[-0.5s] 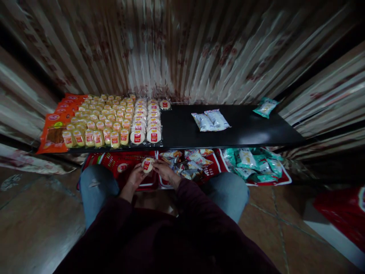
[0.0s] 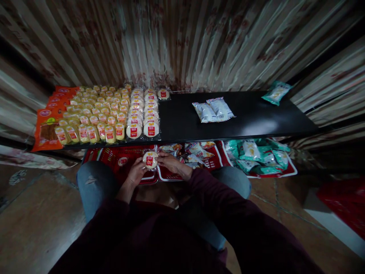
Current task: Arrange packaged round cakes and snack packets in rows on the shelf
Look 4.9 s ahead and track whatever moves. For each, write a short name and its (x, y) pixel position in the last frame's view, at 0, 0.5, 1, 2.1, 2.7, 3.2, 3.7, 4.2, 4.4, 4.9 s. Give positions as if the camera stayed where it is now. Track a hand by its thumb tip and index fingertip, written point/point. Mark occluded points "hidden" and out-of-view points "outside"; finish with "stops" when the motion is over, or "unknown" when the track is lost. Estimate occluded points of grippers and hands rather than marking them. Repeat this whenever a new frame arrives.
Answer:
round white cake in clear wrapper with red label: (150, 160) (157, 158) (155, 156) (148, 157) (150, 157) (159, 155) (165, 143) (175, 127) (175, 126) (175, 120)
left hand: (147, 163)/(145, 159) (154, 160)/(150, 158) (152, 159)/(148, 156) (141, 158)/(146, 154) (152, 157)/(150, 158) (155, 158)/(153, 157) (162, 155)/(160, 148) (169, 140)/(169, 131) (171, 135)/(172, 127) (172, 129)/(172, 121)
right hand: (154, 159)/(155, 157) (161, 160)/(160, 156) (161, 163)/(156, 155) (156, 158)/(152, 156) (152, 165)/(151, 164) (163, 160)/(157, 156) (172, 144)/(167, 140) (180, 130)/(181, 122) (181, 128)/(182, 122) (180, 123)/(181, 119)

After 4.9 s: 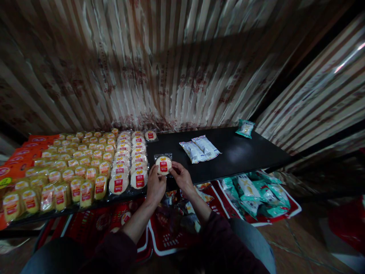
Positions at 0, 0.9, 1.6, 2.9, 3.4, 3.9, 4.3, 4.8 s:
round white cake in clear wrapper with red label: (164, 165) (159, 145) (155, 140) (154, 138) stops
left hand: (161, 176)/(160, 166) (159, 148)/(156, 143) (155, 144)/(155, 140) stops
right hand: (170, 169)/(169, 163) (162, 150)/(162, 143) (159, 145)/(160, 138) (157, 144)/(158, 138) (157, 144)/(157, 139) (157, 144)/(155, 139) (155, 142)/(156, 136) (153, 142)/(155, 135)

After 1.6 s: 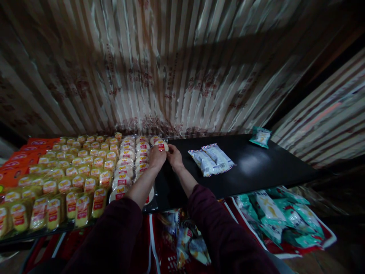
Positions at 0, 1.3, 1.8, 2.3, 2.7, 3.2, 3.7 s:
left hand: (162, 152)/(161, 147) (162, 150)/(160, 147) (162, 150)/(158, 147) (161, 152)/(159, 148) (163, 149)/(160, 148) (161, 149)/(161, 146) (165, 154)/(166, 154)
right hand: (166, 153)/(166, 145) (163, 151)/(164, 144) (163, 151)/(163, 145) (162, 151)/(161, 145) (161, 148)/(161, 142) (159, 148)/(160, 140) (164, 154)/(163, 146)

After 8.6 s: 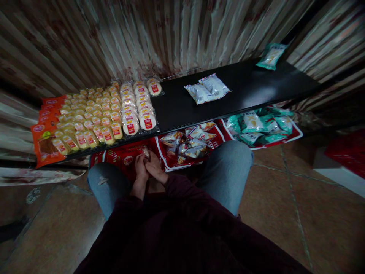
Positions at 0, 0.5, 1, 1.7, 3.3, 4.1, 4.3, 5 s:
round white cake in clear wrapper with red label: (146, 153) (151, 150) (157, 151) (158, 155) (155, 148) (153, 149) (151, 149) (156, 152)
left hand: (144, 156)/(145, 154) (147, 155)/(150, 153) (153, 155)/(155, 153) (156, 159)/(160, 155) (150, 153)/(144, 145) unknown
right hand: (146, 158)/(146, 151) (152, 153)/(150, 149) (160, 151)/(158, 150) (161, 154)/(161, 150) (162, 146)/(159, 145) (160, 150)/(155, 148) (161, 150)/(155, 149) (161, 154)/(157, 152)

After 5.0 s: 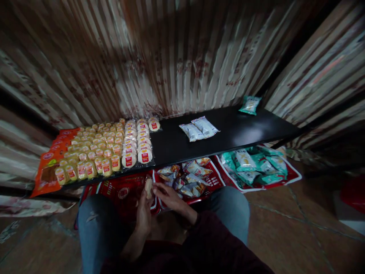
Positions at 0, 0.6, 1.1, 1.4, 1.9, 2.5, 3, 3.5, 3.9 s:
round white cake in clear wrapper with red label: (149, 187) (158, 177) (162, 153) (163, 145) (164, 135) (160, 130) (157, 127) stops
left hand: (145, 191)/(149, 185) (154, 187)/(155, 179) (156, 162)/(159, 155) (159, 154)/(160, 147) (166, 145)/(163, 136) (163, 133)/(161, 130) (160, 129)/(158, 128) unknown
right hand: (154, 190)/(150, 187) (163, 178)/(160, 174) (165, 155)/(164, 152) (167, 147)/(166, 144) (169, 138)/(167, 133) (165, 132)/(163, 128) (162, 130)/(161, 127) (162, 130)/(161, 127) (162, 121)/(161, 121)

